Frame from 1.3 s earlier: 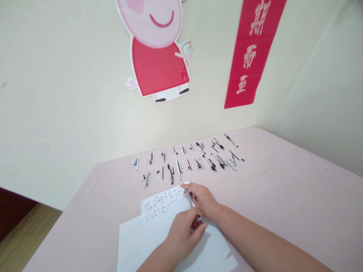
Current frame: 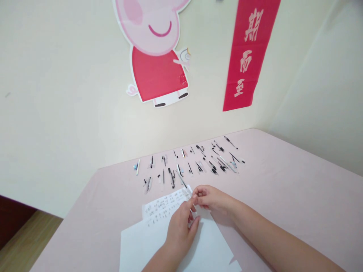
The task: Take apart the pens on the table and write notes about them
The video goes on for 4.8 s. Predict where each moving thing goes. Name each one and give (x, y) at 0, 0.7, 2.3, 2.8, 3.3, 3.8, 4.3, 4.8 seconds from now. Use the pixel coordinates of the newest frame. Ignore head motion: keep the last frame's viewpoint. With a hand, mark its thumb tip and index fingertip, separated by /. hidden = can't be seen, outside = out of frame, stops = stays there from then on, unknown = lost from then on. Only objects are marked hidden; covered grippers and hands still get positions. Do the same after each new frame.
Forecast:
clear pen barrel: (192, 207) (198, 227) stops
grayish pen refill: (184, 184) (233, 150) (227, 144) stops
left hand: (194, 217)/(196, 198) (202, 226)/(209, 225) (200, 228)/(208, 223) (202, 227)/(208, 224) (202, 227)/(208, 224) (202, 227)/(209, 224) (202, 226)/(208, 224) (198, 225)/(202, 225)
right hand: (192, 202)/(194, 199) (234, 151)/(234, 151) (234, 148)/(233, 148) unknown

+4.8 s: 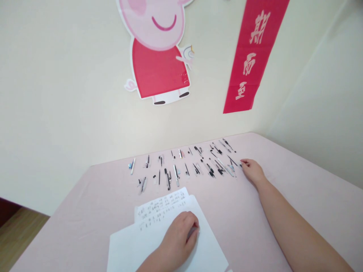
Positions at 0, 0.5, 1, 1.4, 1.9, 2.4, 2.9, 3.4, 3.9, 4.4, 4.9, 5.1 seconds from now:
black ink refill: (233, 161) (233, 161) (233, 161) (234, 161) (237, 162) (242, 165) (248, 180) (223, 189) (202, 186) (205, 191) stops
left hand: (193, 232)/(198, 232) (194, 230)/(198, 234) (194, 232)/(198, 235) (192, 232)/(197, 235) (194, 232)/(198, 235) (194, 233)/(198, 235) (194, 233)/(198, 236) (194, 234)/(199, 236) (194, 234)/(198, 239) (206, 248)/(213, 230) (204, 256)/(214, 236) (204, 249)/(215, 235)
right hand: (242, 163)/(240, 161) (237, 163)/(237, 161) (238, 163)/(238, 162) (239, 164)/(240, 163) (241, 166)/(241, 166) (250, 172)/(247, 172) (260, 191)/(255, 193) (240, 205)/(232, 204) (217, 197)/(210, 196) (210, 197)/(211, 195) (216, 190)/(215, 195) (217, 188)/(216, 193)

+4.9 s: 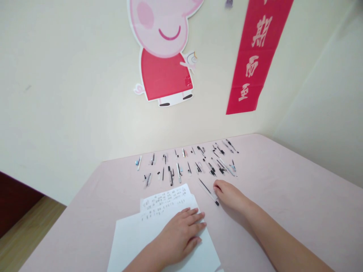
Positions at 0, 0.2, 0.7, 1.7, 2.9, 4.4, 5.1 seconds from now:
clear pen barrel: hidden hidden hidden hidden (192, 201) (193, 201) (186, 191)
black ink refill: (206, 187) (206, 187) (206, 187) (206, 187) (206, 187) (203, 186) (198, 184)
left hand: (200, 242)/(210, 226) (201, 236)/(211, 225) (208, 220)/(207, 221) (203, 212)/(208, 212) (187, 189)/(189, 192) (189, 189)/(192, 193) (180, 185)/(181, 184)
right hand: (215, 186)/(214, 191) (216, 185)/(215, 190) (217, 186)/(214, 188) (207, 195)/(208, 195) (217, 185)/(217, 187) (209, 191)/(207, 192) (206, 191)/(206, 193)

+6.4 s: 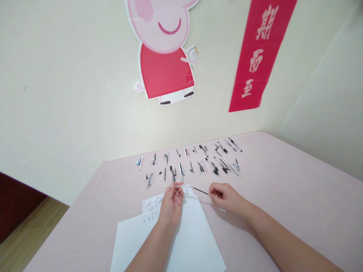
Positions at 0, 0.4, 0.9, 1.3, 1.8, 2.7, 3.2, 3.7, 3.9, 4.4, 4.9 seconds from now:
clear pen barrel: (181, 187) (183, 187) (188, 189) (189, 189) (191, 188) (193, 191) (189, 187) stops
black ink refill: (201, 191) (202, 190) (198, 189) (195, 189) (190, 188) (188, 190) (184, 188) stops
small black end cap: (221, 203) (221, 203) (221, 203) (221, 203) (221, 203) (221, 203) (220, 202) (212, 191) (208, 190) (207, 193) (209, 198)
left hand: (174, 185)/(176, 183) (177, 184)/(180, 184) (189, 188)/(188, 185) (189, 189)/(188, 185) (188, 188)/(187, 185) (191, 190)/(190, 187) (187, 189)/(187, 185) stops
right hand: (212, 196)/(212, 199) (212, 190)/(212, 193) (208, 190)/(206, 184) (211, 187)/(205, 180) (210, 186)/(211, 189) (208, 192)/(211, 193) (224, 203)/(221, 196) (214, 194)/(211, 191) (210, 193)/(207, 189) (211, 195)/(208, 194) (212, 194)/(208, 196)

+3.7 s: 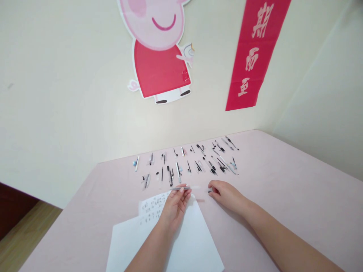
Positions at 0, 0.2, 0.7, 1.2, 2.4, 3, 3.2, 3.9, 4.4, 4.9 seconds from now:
small black end cap: (210, 191) (205, 190) (204, 193) (206, 198) (206, 188) stops

